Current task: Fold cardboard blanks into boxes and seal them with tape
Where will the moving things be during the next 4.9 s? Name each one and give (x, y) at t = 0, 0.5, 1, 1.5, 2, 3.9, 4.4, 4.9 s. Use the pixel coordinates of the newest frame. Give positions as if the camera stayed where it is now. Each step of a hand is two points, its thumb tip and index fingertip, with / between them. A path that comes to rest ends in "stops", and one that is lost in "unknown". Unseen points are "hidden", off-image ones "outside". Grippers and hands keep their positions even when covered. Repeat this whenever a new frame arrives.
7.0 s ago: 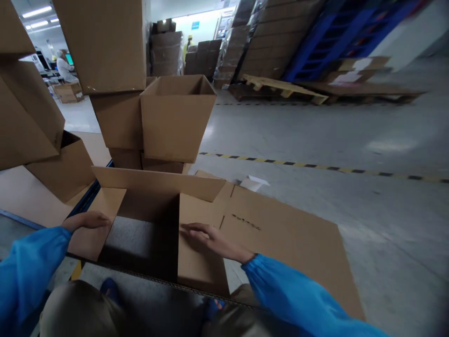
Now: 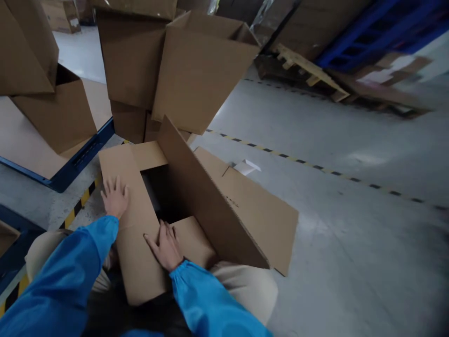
brown cardboard box: (168, 211) (169, 212) (165, 218) (147, 216) (143, 209) hidden (133, 190) (147, 206)
blue and orange tape dispenser: hidden hidden hidden hidden hidden outside outside (258, 204)
left hand: (124, 185)/(113, 175) (130, 190)/(119, 180) (126, 189)/(116, 179) (130, 187)/(121, 177) (135, 170)/(128, 162) unknown

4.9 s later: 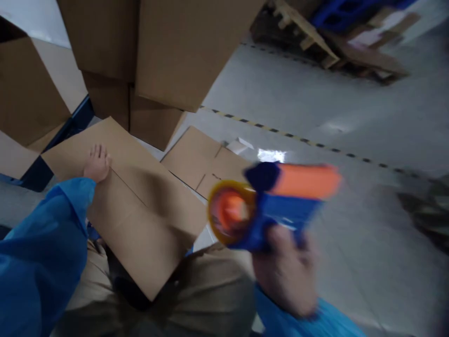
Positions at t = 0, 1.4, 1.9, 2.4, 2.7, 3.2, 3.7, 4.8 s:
brown cardboard box: (137, 201) (128, 197) (128, 197) (128, 197) (128, 197) (128, 197) hidden (120, 182)
blue and orange tape dispenser: (274, 206) (91, 142) (91, 143) (94, 157) (101, 158) (99, 159) (99, 160) (128, 197)
left hand: (108, 157)/(103, 147) (82, 119)/(92, 134) (87, 130)/(86, 135) (66, 115)/(66, 119) (72, 116)/(71, 122) (73, 123)/(70, 122) unknown
right hand: (257, 228)/(250, 215) (82, 140)/(95, 150) (82, 142)/(95, 151) (85, 154)/(95, 165) (92, 155)/(101, 168) (92, 156)/(99, 168) (92, 158)/(99, 169) (123, 194)/(130, 209)

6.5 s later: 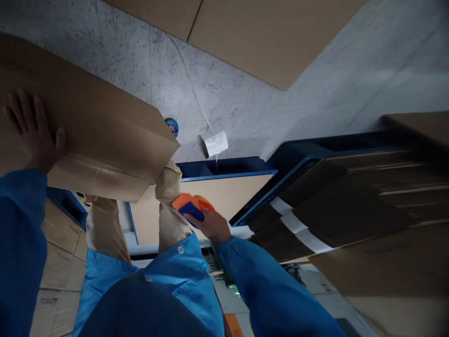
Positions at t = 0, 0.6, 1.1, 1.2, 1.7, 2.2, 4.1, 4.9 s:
brown cardboard box: (81, 126) (75, 121) (38, 120) (33, 128) (27, 149) (27, 149) (72, 135) (70, 143)
blue and orange tape dispenser: (192, 208) (167, 180) (174, 172) (176, 171) (88, 223) (38, 236) (55, 189) (69, 181)
left hand: (64, 133)/(35, 98) (91, 145)/(73, 125) (139, 168)/(135, 154) (135, 170)/(132, 155) (9, 211)/(40, 188) outside/(18, 223) outside outside
right hand: (185, 215)/(193, 209) (154, 183)/(162, 185) unknown

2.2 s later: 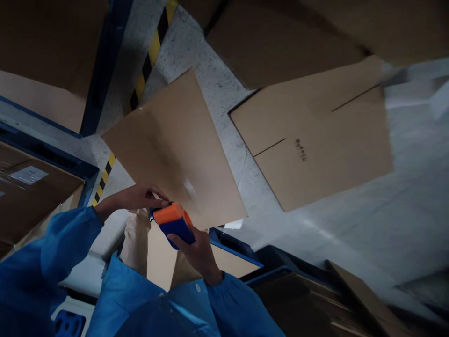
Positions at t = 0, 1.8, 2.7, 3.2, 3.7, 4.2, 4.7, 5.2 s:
brown cardboard box: (175, 154) (173, 150) (176, 156) (183, 154) (180, 146) (202, 151) (210, 156) (200, 151)
blue and orange tape dispenser: (175, 224) (184, 191) (185, 189) (188, 189) (212, 234) (235, 259) (230, 240) (228, 239)
left hand: (169, 206)/(168, 204) (143, 104)/(134, 98) (160, 105)/(149, 103) (190, 153)/(195, 135) (197, 152)/(193, 134) (205, 150)/(209, 126) (214, 151)/(223, 128) (228, 198)/(227, 184)
right hand: (170, 232)/(176, 234) (176, 191)/(184, 204) (182, 188)/(189, 198) (183, 188)/(189, 195) (210, 236)/(214, 237) (231, 264)/(233, 269) (226, 243)/(227, 247) (225, 241)/(228, 243)

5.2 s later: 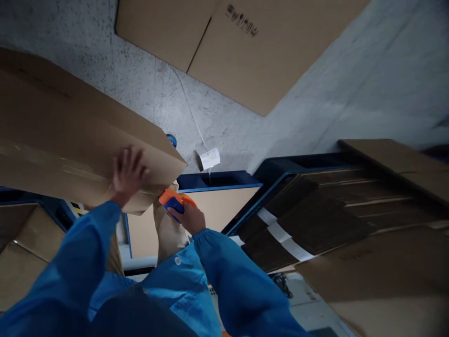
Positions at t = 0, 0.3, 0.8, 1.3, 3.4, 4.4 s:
brown cardboard box: (84, 136) (87, 136) (105, 138) (95, 142) (144, 126) (144, 126)
blue and orange tape dispenser: (175, 203) (179, 211) (178, 197) (177, 185) (184, 247) (161, 225)
left hand: (142, 168)/(138, 152) (155, 173)/(157, 159) stops
right hand: (170, 208)/(179, 205) (176, 218)/(184, 215) unknown

